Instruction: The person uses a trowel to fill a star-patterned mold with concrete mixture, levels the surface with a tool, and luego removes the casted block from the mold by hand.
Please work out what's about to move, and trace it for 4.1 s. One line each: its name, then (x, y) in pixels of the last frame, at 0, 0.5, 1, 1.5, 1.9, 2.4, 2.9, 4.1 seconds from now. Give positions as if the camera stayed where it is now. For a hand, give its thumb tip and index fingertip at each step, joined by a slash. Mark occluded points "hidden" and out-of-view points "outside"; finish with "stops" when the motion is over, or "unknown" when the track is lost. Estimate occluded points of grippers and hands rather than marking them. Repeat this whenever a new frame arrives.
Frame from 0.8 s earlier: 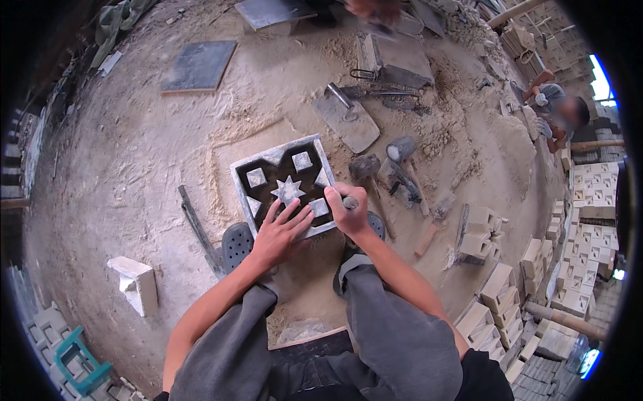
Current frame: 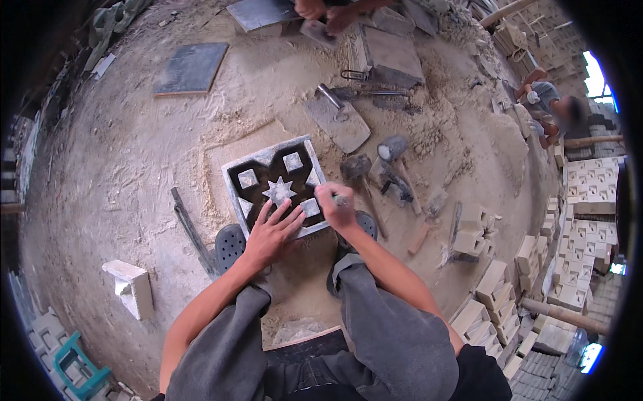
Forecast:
small brush with green-banded handle: (339, 200) (329, 199) (338, 201) (331, 188) (330, 186) (321, 178) (318, 173) (318, 183)
left hand: (295, 242)/(301, 214) (295, 242)/(301, 214) (295, 243)/(301, 214) (297, 241)/(303, 214) (298, 241)/(302, 214) (298, 241)/(302, 214) (301, 242)/(296, 207) (298, 235)/(265, 193)
right hand: (316, 186)/(320, 198) (314, 186)/(319, 199) (319, 187)/(323, 199) (314, 181)/(320, 194) (311, 175)/(320, 191) (299, 166)/(305, 180) (300, 166)/(307, 182) (300, 175)/(311, 187)

